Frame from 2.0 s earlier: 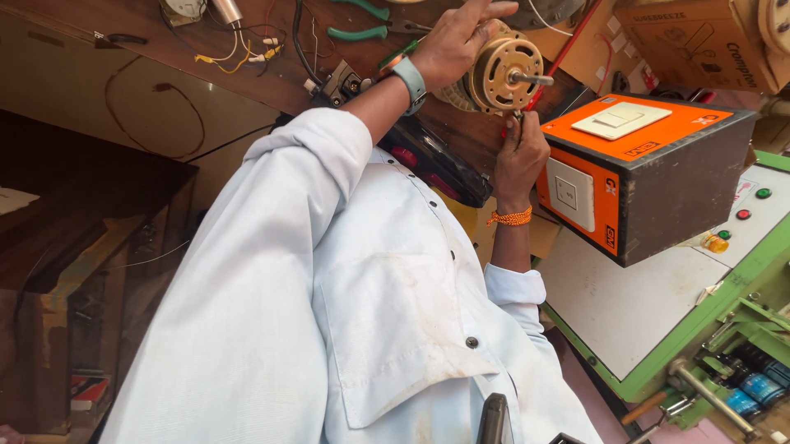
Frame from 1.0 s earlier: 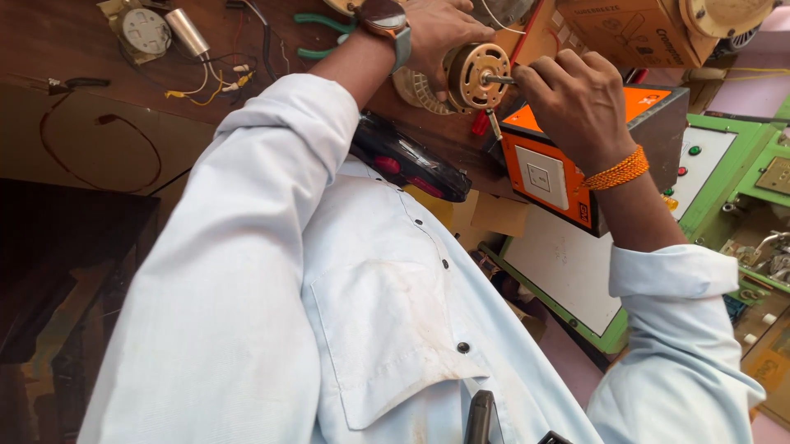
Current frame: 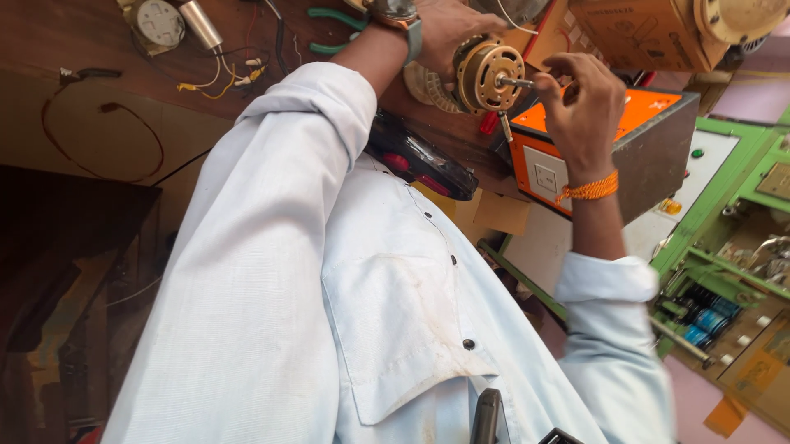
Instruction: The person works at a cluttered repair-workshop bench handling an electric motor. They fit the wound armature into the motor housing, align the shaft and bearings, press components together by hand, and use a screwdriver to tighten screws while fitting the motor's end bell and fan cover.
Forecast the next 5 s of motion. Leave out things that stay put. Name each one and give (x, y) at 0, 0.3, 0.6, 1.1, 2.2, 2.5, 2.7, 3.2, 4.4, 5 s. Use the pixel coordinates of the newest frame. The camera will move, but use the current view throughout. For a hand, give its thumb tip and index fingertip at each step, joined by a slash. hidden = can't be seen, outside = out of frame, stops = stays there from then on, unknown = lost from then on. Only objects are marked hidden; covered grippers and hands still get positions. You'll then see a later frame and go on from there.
left hand: (451, 92)/(511, 24) (446, 96)/(504, 23) (444, 94)/(498, 22) outside outside (744, 186)/outside outside unknown
right hand: (530, 78)/(545, 70) (454, 130)/(531, 53) (445, 112)/(530, 44) (702, 307)/(595, 263) outside/(556, 406) outside/(784, 328) outside/(700, 369) (649, 420)/(588, 361) (573, 203)/(551, 187) (558, 243)/(537, 226)

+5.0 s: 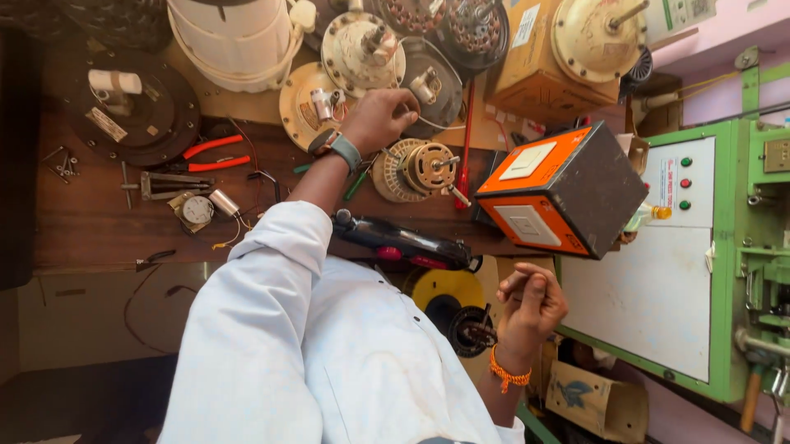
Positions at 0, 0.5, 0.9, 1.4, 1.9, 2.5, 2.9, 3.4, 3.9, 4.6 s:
left hand: (415, 118)/(414, 112) (433, 179)/(453, 138) (443, 177)/(458, 142) (443, 178)/(459, 143) (436, 107)/(426, 106) (443, 170)/(438, 139) (442, 168)/(433, 128) (445, 169)/(431, 131) (445, 166)/(463, 118) (439, 200)/(481, 129)
right hand: (539, 275)/(517, 267) (491, 222)/(486, 216) (461, 162)/(464, 151) (468, 162)/(470, 158) (464, 163)/(468, 161) (460, 165)/(468, 158) (458, 167)/(474, 163) (463, 161)/(476, 165) (457, 167)/(473, 160) (456, 165)/(472, 163)

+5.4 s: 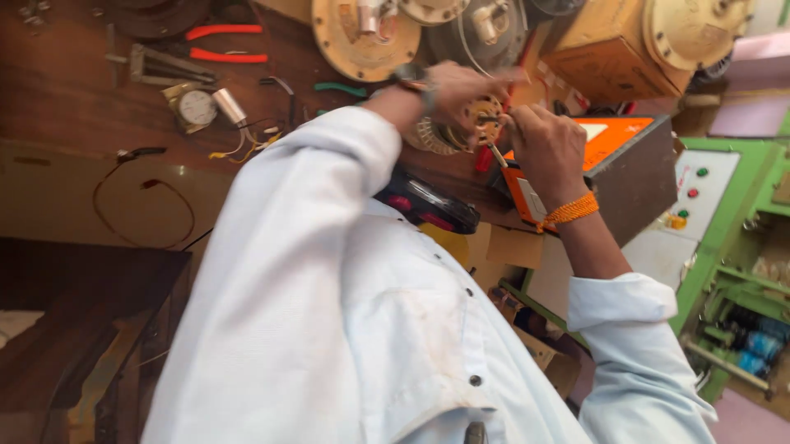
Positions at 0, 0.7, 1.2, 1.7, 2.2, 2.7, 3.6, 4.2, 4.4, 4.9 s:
left hand: (475, 141)/(521, 62) (476, 57)/(468, 61) (492, 111)/(467, 77) (486, 123)/(475, 51) (486, 116)/(459, 60) (484, 121)/(456, 66) (457, 156)/(496, 87) (494, 113)/(486, 83) (497, 113)/(485, 81) (494, 108)/(475, 83)
right hand: (502, 120)/(513, 123) (502, 124)/(532, 129) (514, 124)/(523, 122) (504, 128)/(525, 124) (511, 118)/(526, 127) (504, 119)/(515, 124) (507, 127)/(530, 121) (517, 121)/(525, 121) (501, 121)/(529, 126) (527, 145)/(525, 146)

